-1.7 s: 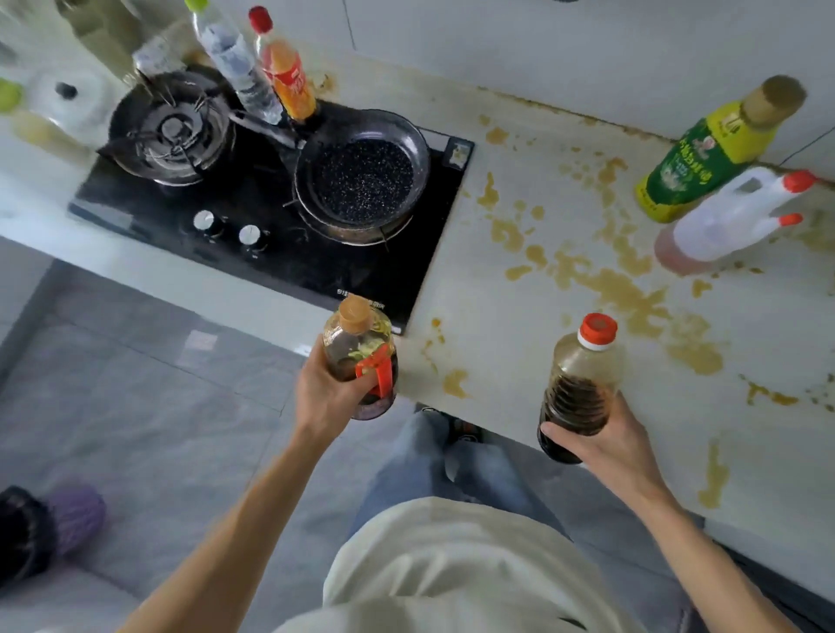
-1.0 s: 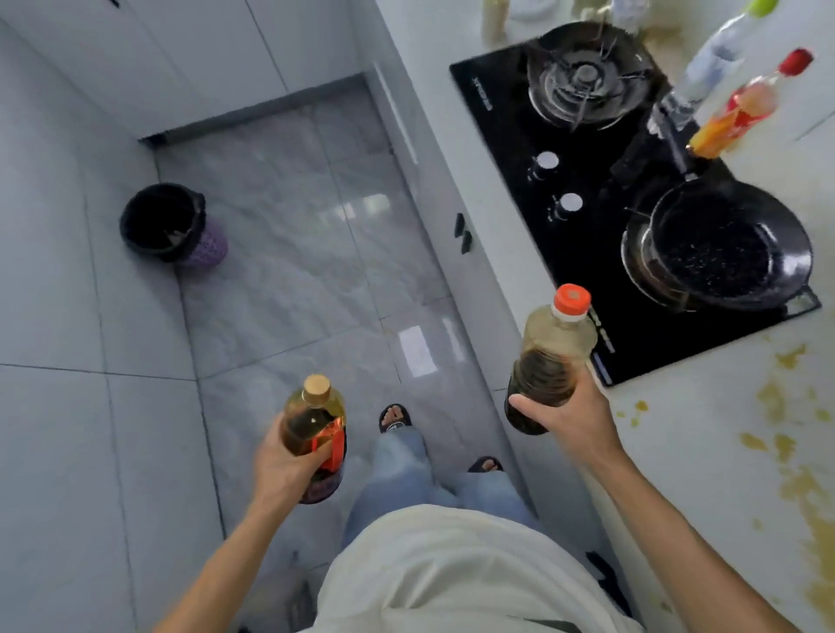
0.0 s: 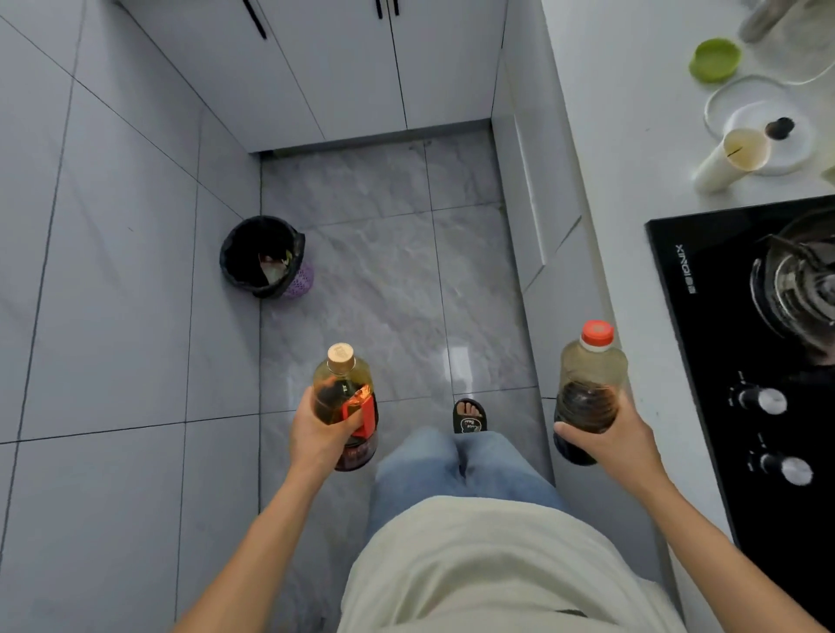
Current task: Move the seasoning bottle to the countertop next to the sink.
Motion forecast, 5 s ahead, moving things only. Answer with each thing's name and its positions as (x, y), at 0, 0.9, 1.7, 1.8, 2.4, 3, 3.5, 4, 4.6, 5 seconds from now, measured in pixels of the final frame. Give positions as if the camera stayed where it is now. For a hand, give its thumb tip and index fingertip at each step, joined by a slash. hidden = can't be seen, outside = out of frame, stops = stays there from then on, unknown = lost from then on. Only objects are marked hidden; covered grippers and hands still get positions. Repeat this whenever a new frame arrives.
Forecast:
sauce bottle with tan cap and red handle: (344, 407) (325, 200) (322, 89) (318, 81) outside outside outside outside stops
clear soy sauce bottle with red cap: (590, 392) (530, 194) (509, 1) outside outside outside outside outside outside outside
left hand: (363, 414)/(340, 387) (334, 181)/(317, 162) (333, 54)/(321, 50) (328, 46)/(315, 45) outside outside outside outside outside outside
right hand: (553, 428)/(589, 389) (489, 203)/(524, 187) (475, 3)/outside outside outside outside outside outside outside outside

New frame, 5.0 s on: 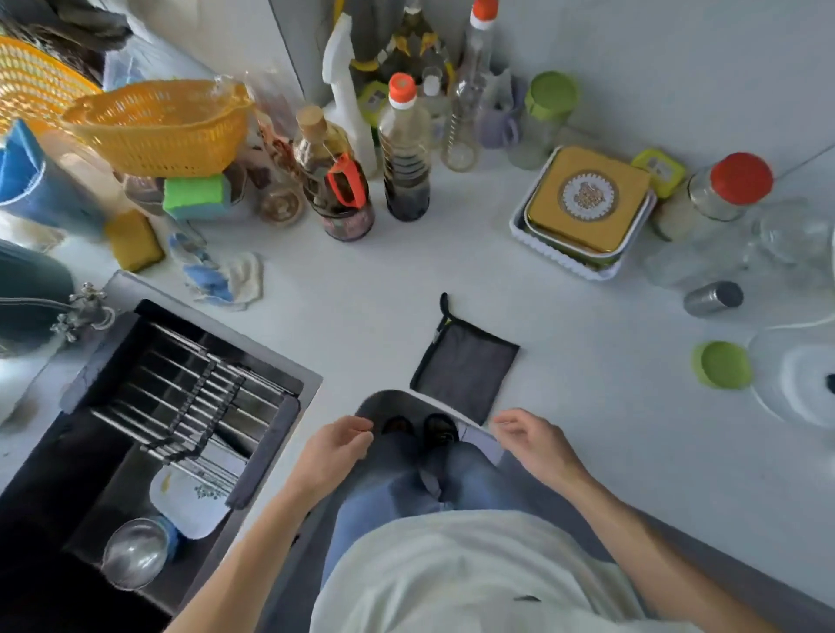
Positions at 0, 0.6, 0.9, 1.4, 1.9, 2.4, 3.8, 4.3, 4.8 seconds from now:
left hand: (364, 441)/(373, 433) (378, 476)/(374, 495) (500, 538)/(491, 546) (540, 572)/(535, 578) (677, 603)/(663, 608) outside outside outside outside
right hand: (499, 436)/(492, 425) (522, 616)/(517, 607) outside outside outside outside outside outside outside

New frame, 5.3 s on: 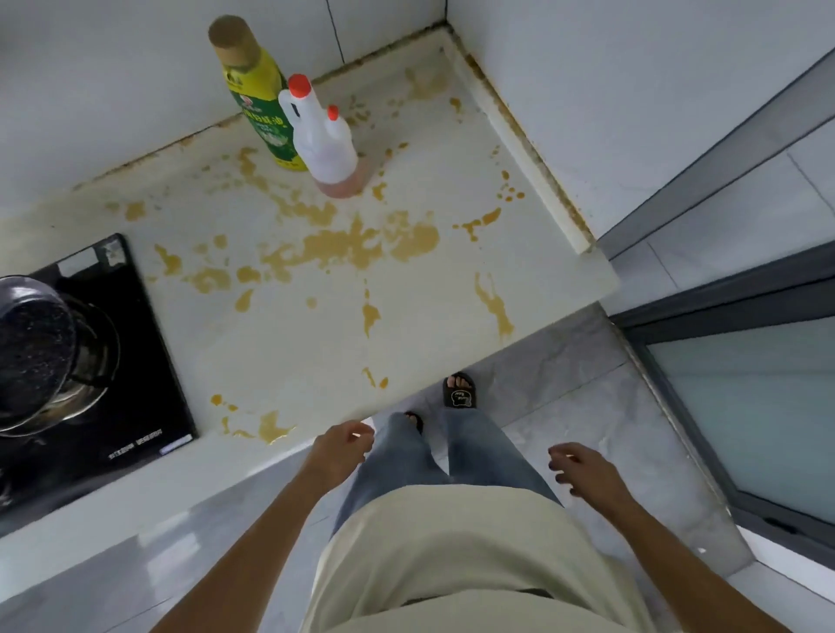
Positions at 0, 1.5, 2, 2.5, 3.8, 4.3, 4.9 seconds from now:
yellow and green oyster sauce bottle: (264, 102) (266, 104) (251, 150) (275, 319) outside outside outside
white plastic jug with two red caps: (325, 141) (323, 135) (348, 150) (433, 283) (221, 566) (171, 582) outside
left hand: (362, 442)/(376, 443) (309, 142)/(275, 112) (292, 174)/(240, 146) (325, 350)/(280, 327) outside outside outside
right hand: (556, 458)/(550, 459) (310, 178)/(330, 125) (336, 207)/(357, 151) (418, 334)/(432, 276) (272, 594)/(230, 537) (216, 605)/(182, 555) outside

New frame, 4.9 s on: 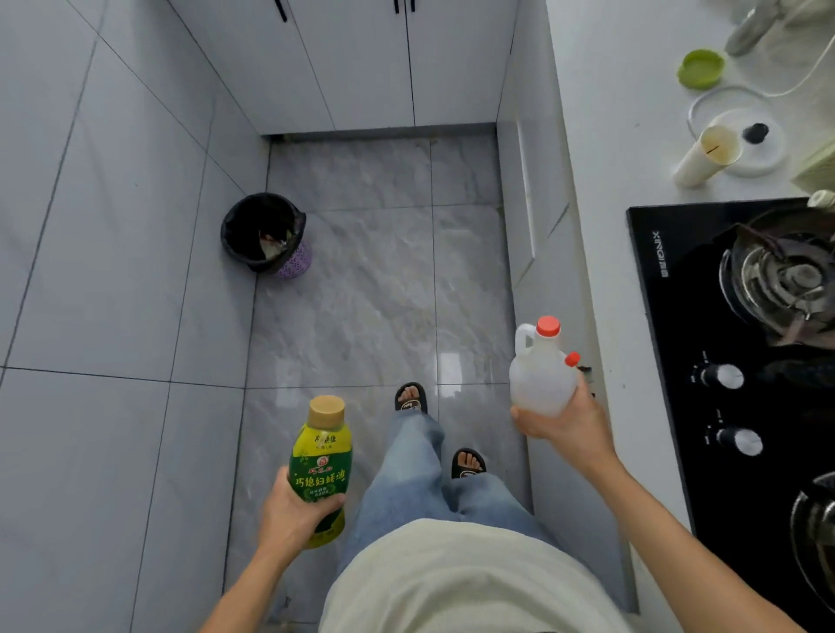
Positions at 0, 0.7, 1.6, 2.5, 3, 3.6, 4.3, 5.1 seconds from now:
yellow and green oyster sauce bottle: (321, 470) (347, 222) (340, 96) outside outside outside outside outside
white plastic jug with two red caps: (543, 372) (524, 259) (502, 25) outside outside outside outside outside
left hand: (347, 502)/(308, 474) (363, 239)/(334, 223) (351, 105)/(330, 96) outside outside outside outside outside
right hand: (512, 414)/(550, 370) (494, 279)/(527, 269) (475, 41)/(506, 29) outside outside outside outside outside

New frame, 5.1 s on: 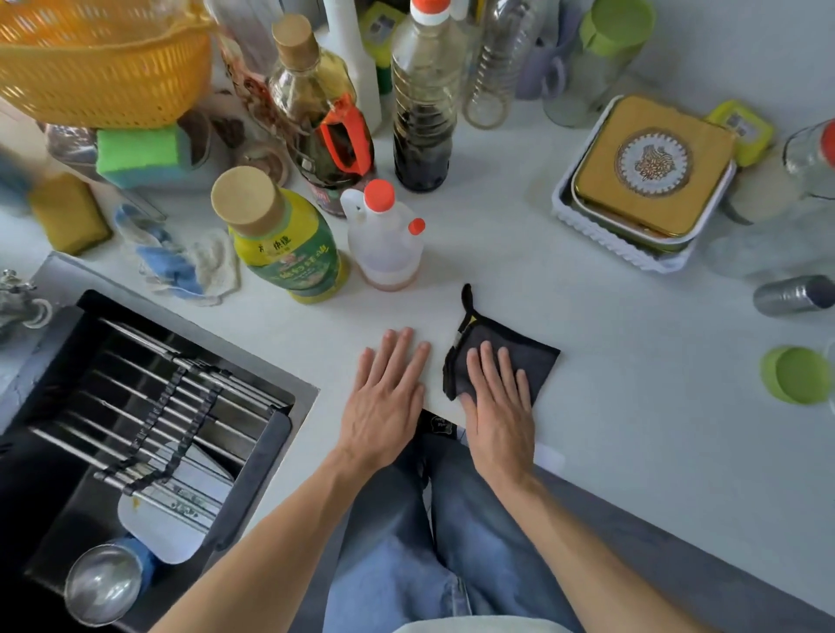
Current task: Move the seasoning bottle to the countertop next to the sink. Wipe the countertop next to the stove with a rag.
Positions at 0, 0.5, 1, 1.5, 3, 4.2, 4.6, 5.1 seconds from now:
dark gray rag: (498, 362) (526, 376) (572, 531) outside outside outside outside outside
left hand: (417, 384)/(419, 342) (418, 416)/(425, 403) (388, 492)/(394, 494) (575, 565)/(570, 571) outside outside outside outside
right hand: (466, 392)/(477, 352) (541, 367)/(555, 402) (585, 537)/(595, 582) outside outside outside outside outside

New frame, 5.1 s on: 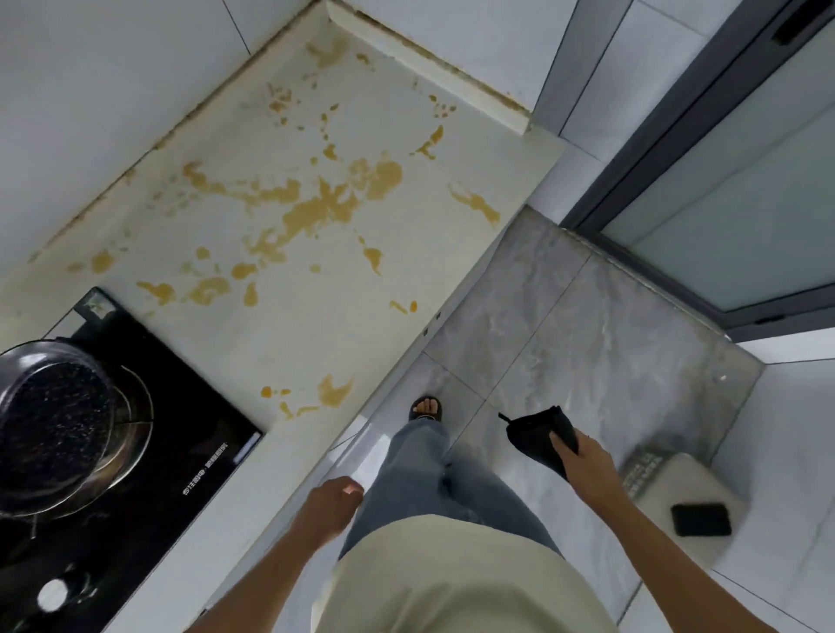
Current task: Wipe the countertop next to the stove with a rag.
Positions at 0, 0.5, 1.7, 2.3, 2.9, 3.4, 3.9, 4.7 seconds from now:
dark gray rag: (541, 437) (616, 381) (470, 176) (477, 147) (445, 134) (432, 111) (440, 158) (347, 163)
left hand: (353, 490)/(356, 495) (439, 345)/(446, 350) (454, 245)/(432, 213) (452, 246)/(431, 218) (452, 248)/(431, 220) (455, 248)/(430, 216) (450, 228)/(416, 209) (453, 229)/(417, 213)
right hand: (555, 434)/(550, 436) (627, 377)/(622, 385) (451, 203)/(447, 174) (453, 167)/(456, 138) (422, 156)/(423, 127) (420, 132)/(410, 106) (436, 188)/(412, 166) (351, 191)/(323, 175)

